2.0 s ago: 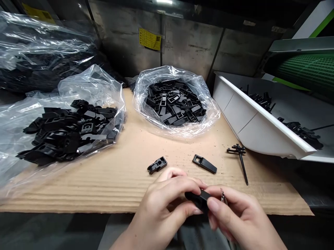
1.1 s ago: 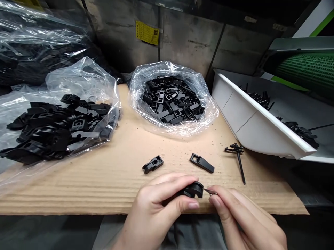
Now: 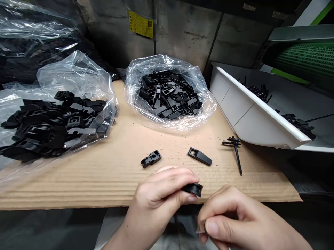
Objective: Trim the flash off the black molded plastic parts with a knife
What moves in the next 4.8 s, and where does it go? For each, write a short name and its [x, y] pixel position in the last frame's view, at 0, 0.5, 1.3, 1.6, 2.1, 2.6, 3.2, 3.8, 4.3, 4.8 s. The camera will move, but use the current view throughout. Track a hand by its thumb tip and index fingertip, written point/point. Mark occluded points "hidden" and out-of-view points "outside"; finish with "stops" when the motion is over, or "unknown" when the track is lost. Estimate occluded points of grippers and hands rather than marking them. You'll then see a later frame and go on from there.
craft knife: [202, 228] [210, 190] [207, 176] [212, 191] [204, 194] [206, 195] [227, 198] [214, 199] [199, 192] [198, 196]
black notched plastic part: [192, 189] [188, 183] [190, 189] [190, 189] [191, 189] [194, 195] [195, 193] [191, 178] stops
left hand: [192, 191]/[206, 185] [191, 188]/[198, 181] [196, 198]/[203, 186] [191, 192]/[206, 188] [197, 189]/[202, 185] [180, 192]/[199, 189] [185, 197]/[197, 174] [186, 185]/[196, 175] [184, 188]/[190, 172] [189, 186]/[192, 171]
right hand: [205, 221]/[205, 240] [211, 200]/[200, 186] [209, 187]/[204, 171] [215, 197]/[206, 198] [207, 195]/[199, 206] [210, 199]/[212, 221] [209, 204]/[204, 189] [212, 206]/[208, 190] [200, 199]/[197, 185] [197, 198]/[188, 209]

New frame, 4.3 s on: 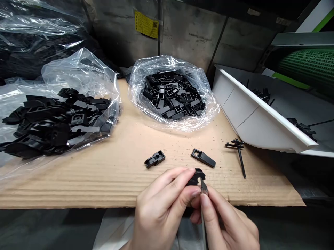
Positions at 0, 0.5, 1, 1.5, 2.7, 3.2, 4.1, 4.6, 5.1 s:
craft knife: [204, 194] [203, 198] [203, 198] [205, 198] hidden [203, 193] [199, 186] [199, 188] [213, 181]
black notched plastic part: [154, 159] [154, 159] [154, 159] [154, 159] [159, 160] [190, 181] [188, 184] [188, 182] [185, 179]
left hand: [189, 189]/[196, 174] [196, 187]/[197, 172] [190, 187]/[196, 174] [191, 189]/[195, 173] [161, 167]/[165, 163] [184, 184]/[201, 176] [180, 188]/[195, 177] [180, 186]/[196, 173] [182, 184]/[191, 174]
right hand: [204, 201]/[202, 187] [202, 200]/[193, 211] [202, 201]/[196, 187] [203, 205]/[198, 191] unknown

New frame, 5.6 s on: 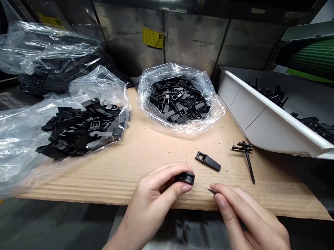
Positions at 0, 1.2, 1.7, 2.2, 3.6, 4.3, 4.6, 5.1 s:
craft knife: hidden [197, 191] [209, 188] [202, 194] [245, 202] [223, 191] [214, 187] [208, 184]
black notched plastic part: [185, 178] [187, 188] [187, 185] [187, 188] hidden hidden hidden hidden
black tapered plastic lever: [208, 161] [208, 161] [208, 161] [208, 161] [214, 167] [186, 178] [190, 177] [193, 178]
left hand: [188, 183]/[191, 167] [183, 188]/[199, 186] [188, 189]/[197, 185] [190, 191]/[196, 192] [213, 165]/[207, 166] [186, 181]/[196, 173] [186, 183]/[196, 174] [184, 185]/[192, 176]

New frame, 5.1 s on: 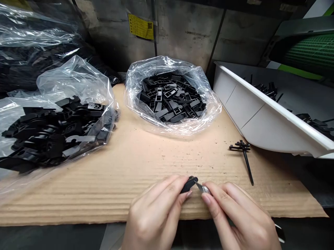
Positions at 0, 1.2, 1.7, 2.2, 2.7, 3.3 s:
craft knife: [206, 190] [205, 189] [214, 181] [209, 181] [210, 196] [210, 184]
black tapered plastic lever: [189, 184] [188, 187] [187, 193] [186, 197] [190, 192] [190, 195]
left hand: [180, 193]/[189, 183] [177, 199]/[188, 189] [181, 196]/[191, 188] [186, 197]/[196, 198] [185, 193]/[195, 203] [183, 196]/[195, 205]
right hand: [208, 202]/[201, 189] [213, 192]/[208, 186] [201, 183]/[199, 174] [212, 186]/[201, 177] [216, 200]/[209, 206] [214, 189]/[210, 198]

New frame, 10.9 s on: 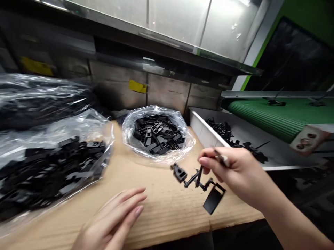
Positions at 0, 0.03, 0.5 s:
craft knife: [222, 159] [210, 163] [201, 167]
black sprue with molded parts: [199, 182] [191, 185] [175, 179]
right hand: [201, 160]/[205, 174] [192, 165]/[199, 179] [191, 170]/[191, 180]

